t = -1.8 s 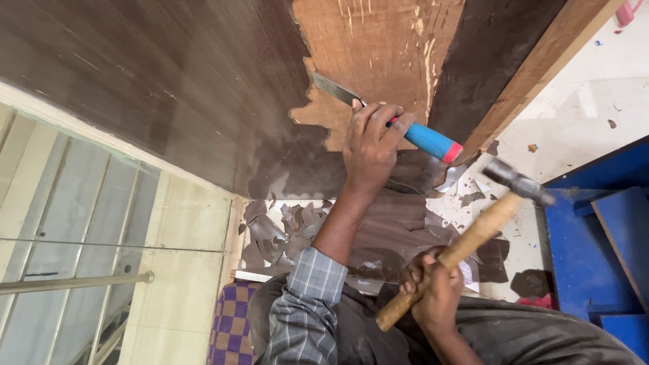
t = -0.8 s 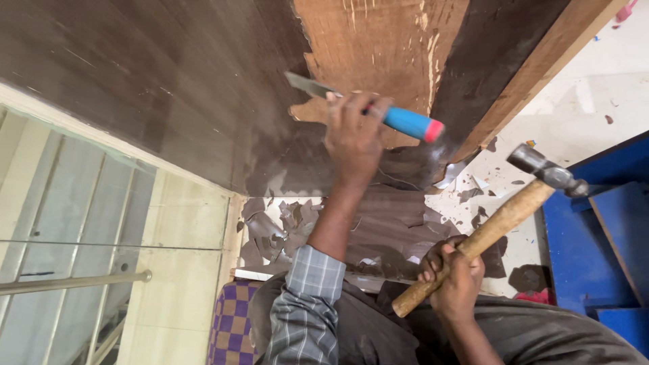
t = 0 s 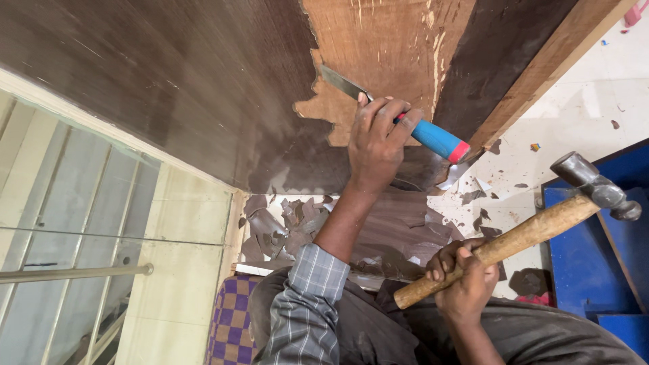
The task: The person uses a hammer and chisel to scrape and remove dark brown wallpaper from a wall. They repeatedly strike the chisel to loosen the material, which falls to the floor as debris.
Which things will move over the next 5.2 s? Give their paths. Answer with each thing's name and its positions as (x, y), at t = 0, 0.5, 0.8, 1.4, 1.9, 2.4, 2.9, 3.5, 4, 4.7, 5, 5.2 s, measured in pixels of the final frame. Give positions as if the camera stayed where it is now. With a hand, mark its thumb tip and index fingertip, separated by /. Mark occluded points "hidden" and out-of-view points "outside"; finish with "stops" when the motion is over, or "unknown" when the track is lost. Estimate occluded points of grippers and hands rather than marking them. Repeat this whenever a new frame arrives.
ball-peen hammer with wooden handle: (527, 234) (531, 233) (525, 232) (529, 247) (521, 233) (508, 231) (468, 229) (531, 240) (463, 232) (526, 247) (471, 225) (529, 250)
left hand: (406, 124)/(416, 110) (409, 123)/(419, 109) (414, 120)/(424, 105) (415, 120)/(424, 107) (414, 123)/(424, 107) (422, 127)/(429, 108) (409, 121)/(419, 106) (407, 120)/(418, 107) stops
right hand: (462, 253)/(467, 249) (468, 251)/(472, 246) (464, 252)/(466, 245) (457, 260)/(463, 259) (454, 251)/(460, 250) (451, 251)/(454, 251) (430, 254)/(433, 255) (461, 255)/(466, 253) (423, 258)/(426, 258) (451, 258)/(454, 259) (431, 253)/(434, 255) (456, 254)/(455, 258)

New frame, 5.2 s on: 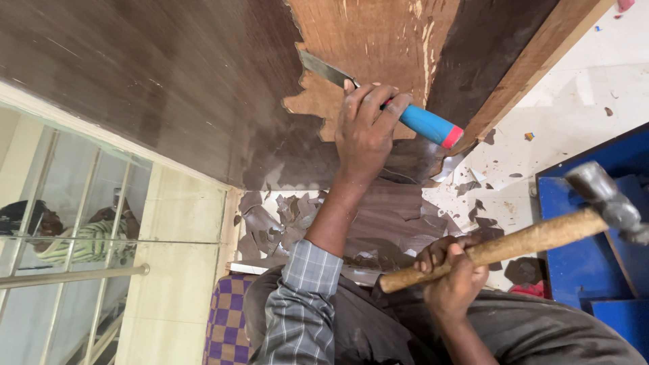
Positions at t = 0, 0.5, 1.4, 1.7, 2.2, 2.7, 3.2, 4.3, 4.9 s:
chisel with blue and pink handle: (384, 101) (382, 99) (343, 95) (385, 110) (381, 107) (377, 101) (384, 99) (388, 93) (386, 90)
ball-peen hammer with wooden handle: (522, 240) (508, 239) (470, 217) (479, 213) (485, 222) (482, 227) (476, 231) (487, 230) (491, 223)
left hand: (395, 110)/(406, 96) (395, 109)/(405, 94) (351, 100)/(355, 81) (398, 118)/(407, 97) (389, 122)/(395, 109) (384, 112)/(391, 96) (392, 113)/(398, 100) (393, 104)/(402, 91) (393, 101)/(402, 88)
right hand: (450, 246)/(449, 250) (439, 251)/(439, 251) (434, 240)/(436, 239) (441, 236)/(443, 237) (446, 249)/(447, 249) (443, 253)/(445, 254) (441, 253)/(444, 253) (435, 247)/(438, 246) (447, 242)/(449, 242)

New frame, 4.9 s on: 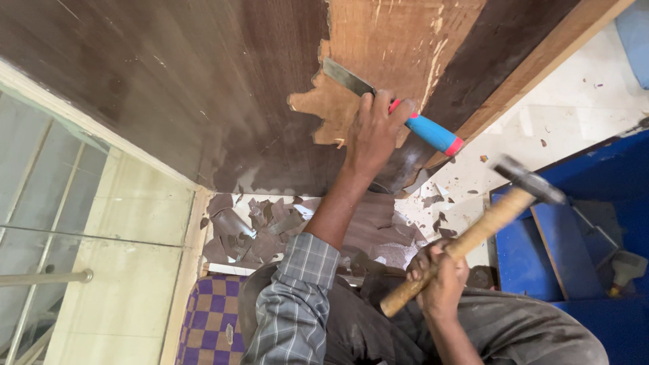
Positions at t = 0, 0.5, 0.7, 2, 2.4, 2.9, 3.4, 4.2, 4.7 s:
chisel with blue and pink handle: (393, 106) (393, 108) (392, 107) (391, 118) (390, 119) (387, 119) stops
ball-peen hammer with wooden handle: (476, 234) (476, 232) (467, 225) (453, 237) (453, 237) (451, 239) (453, 241) (448, 240) (461, 236)
left hand: (398, 118)/(409, 107) (396, 118)/(408, 106) (394, 118)/(407, 107) (399, 126)/(405, 115) (397, 128)/(400, 118) (397, 127)/(399, 117) (401, 126)/(400, 119) (393, 119)/(398, 112) (393, 121)/(397, 113)
right hand: (436, 250)/(438, 250) (431, 243)/(431, 243) (436, 243)/(438, 245) (426, 253)/(428, 254) (425, 251)/(426, 253) (424, 252)/(426, 255) (423, 255)/(426, 256) (419, 256)/(420, 258) (430, 251)/(432, 252)

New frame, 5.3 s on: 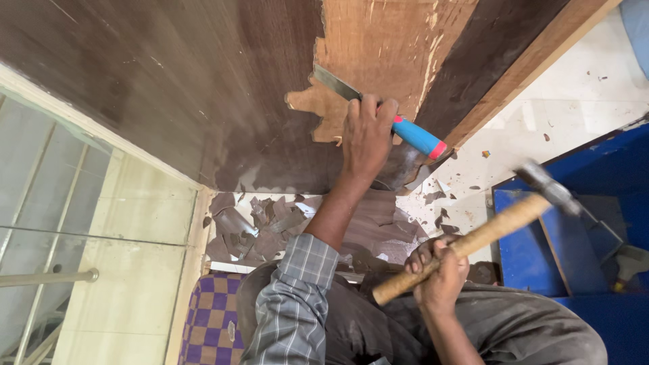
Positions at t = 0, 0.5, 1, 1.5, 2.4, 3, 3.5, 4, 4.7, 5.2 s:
chisel with blue and pink handle: (381, 113) (379, 112) (373, 110) (372, 108) (374, 105) (371, 100) (366, 102) (351, 106) (339, 133) (349, 167)
ball-peen hammer with wooden handle: (480, 237) (470, 240) (437, 226) (458, 218) (455, 222) (486, 220) (460, 214) (437, 212) (427, 231) (424, 239)
left hand: (387, 117)/(390, 110) (386, 117)/(389, 109) (380, 115)/(384, 107) (379, 117)/(382, 106) (377, 109)/(379, 96) (376, 104)/(379, 91) (372, 105)/(372, 92) (365, 107)/(360, 95) (352, 133)/(340, 123) (370, 167)/(357, 160)
right hand: (436, 246)/(436, 248) (425, 248)/(425, 246) (416, 243)/(417, 243) (426, 237)/(428, 238) (427, 235)/(426, 236) (448, 230)/(444, 237) (418, 229)/(421, 232) (417, 230)/(417, 235) (407, 249)/(411, 254) (410, 251)/(407, 252)

